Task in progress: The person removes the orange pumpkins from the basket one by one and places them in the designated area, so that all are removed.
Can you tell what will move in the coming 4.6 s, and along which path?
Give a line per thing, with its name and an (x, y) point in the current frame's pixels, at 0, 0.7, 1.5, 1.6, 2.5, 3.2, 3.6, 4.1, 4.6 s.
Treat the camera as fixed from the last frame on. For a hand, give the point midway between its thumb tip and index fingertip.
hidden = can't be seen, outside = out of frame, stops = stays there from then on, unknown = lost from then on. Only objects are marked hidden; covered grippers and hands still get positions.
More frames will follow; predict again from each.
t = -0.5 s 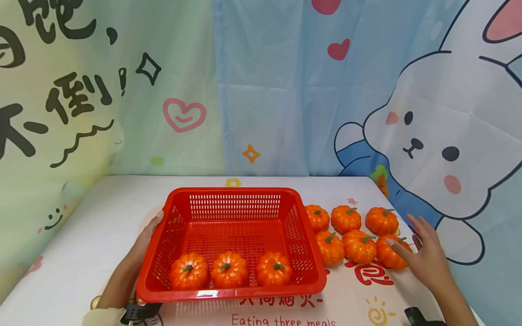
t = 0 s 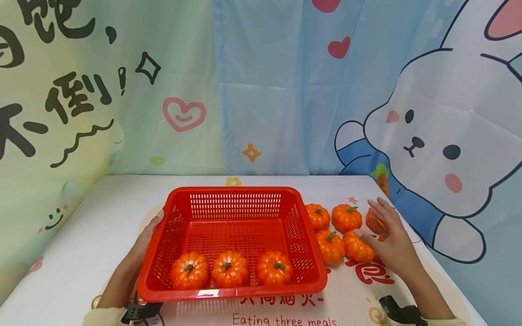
small orange pumpkin: (275, 269) (275, 269) (275, 269) (275, 269) (275, 269) (275, 269) (275, 269) (275, 269) (267, 261)
right hand: (364, 214) (323, 227) (291, 226) (287, 226) (265, 241) (266, 251) (270, 255) (271, 254) (269, 244)

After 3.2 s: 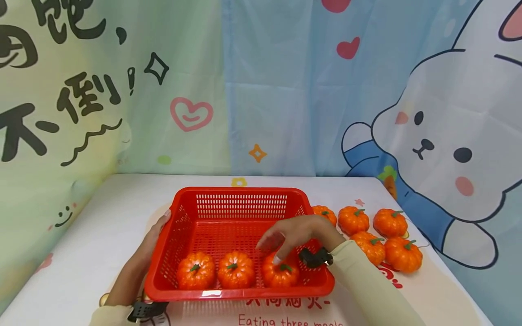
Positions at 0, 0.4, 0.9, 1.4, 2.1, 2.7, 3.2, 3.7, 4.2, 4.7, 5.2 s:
small orange pumpkin: (281, 271) (281, 271) (281, 270) (274, 263) (288, 247) (306, 246) (326, 239) (351, 251) (356, 269) (353, 289) (351, 290)
right hand: (272, 253) (276, 256) (277, 256) (275, 245) (293, 232) (312, 228) (336, 224) (362, 236) (364, 253) (355, 268) (354, 270)

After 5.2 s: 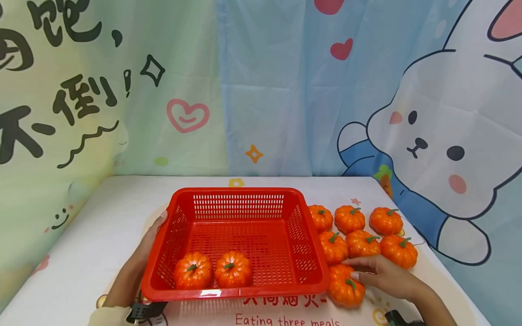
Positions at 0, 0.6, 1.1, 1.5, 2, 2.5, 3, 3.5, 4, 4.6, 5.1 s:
right hand: (349, 268) (350, 266) (349, 245) (327, 227) (293, 208) (263, 215) (239, 239) (236, 257) (240, 261) (239, 249) (238, 250)

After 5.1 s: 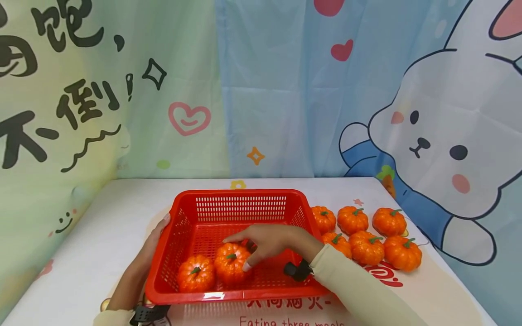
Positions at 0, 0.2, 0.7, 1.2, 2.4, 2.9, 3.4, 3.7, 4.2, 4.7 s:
small orange pumpkin: (233, 263) (237, 262) (244, 255) (253, 248) (283, 257) (303, 259) (329, 254) (343, 255) (369, 266) (383, 273)
right hand: (240, 252) (243, 251) (252, 245) (263, 238) (294, 244) (313, 246) (339, 242) (356, 243) (379, 253) (394, 263)

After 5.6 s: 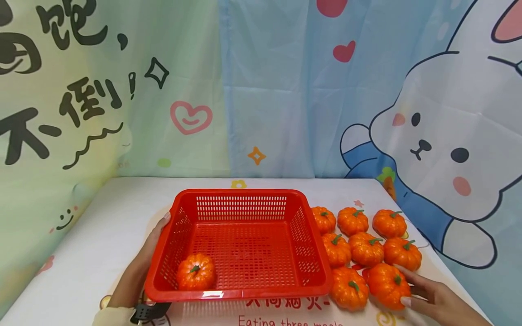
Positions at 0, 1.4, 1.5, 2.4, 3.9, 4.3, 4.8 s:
right hand: (398, 279) (392, 272) (392, 270) (364, 244) (292, 214) (272, 220) (253, 219)

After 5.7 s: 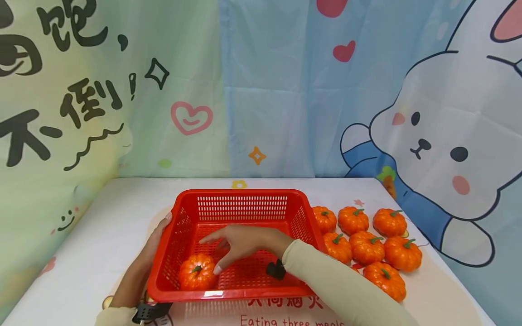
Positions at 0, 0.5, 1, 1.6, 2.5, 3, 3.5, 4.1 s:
small orange pumpkin: (198, 273) (198, 273) (198, 273) (200, 267) (214, 245) (235, 236) (254, 233) (280, 235)
right hand: (215, 254) (201, 262) (204, 268) (206, 261) (223, 237) (242, 229) (262, 225) (288, 228)

